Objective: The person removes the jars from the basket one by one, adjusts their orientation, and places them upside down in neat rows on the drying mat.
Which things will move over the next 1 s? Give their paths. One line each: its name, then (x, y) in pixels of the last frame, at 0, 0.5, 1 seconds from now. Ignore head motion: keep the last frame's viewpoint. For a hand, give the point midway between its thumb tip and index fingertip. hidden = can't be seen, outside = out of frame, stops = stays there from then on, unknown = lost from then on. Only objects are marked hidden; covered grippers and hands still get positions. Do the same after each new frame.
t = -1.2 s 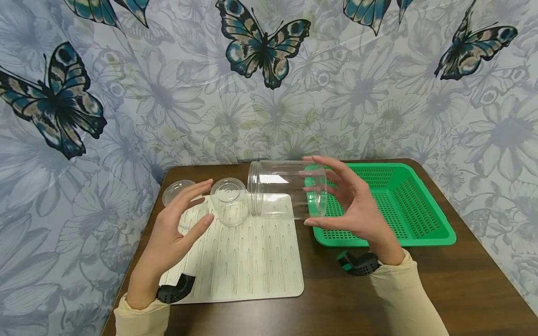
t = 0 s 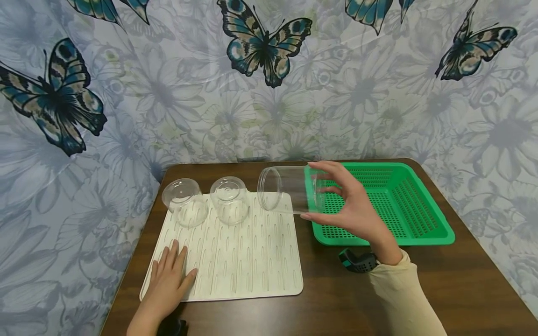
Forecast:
clear plastic jar: (291, 189) (287, 191) (274, 197)
right hand: (307, 192) (288, 188) (267, 191)

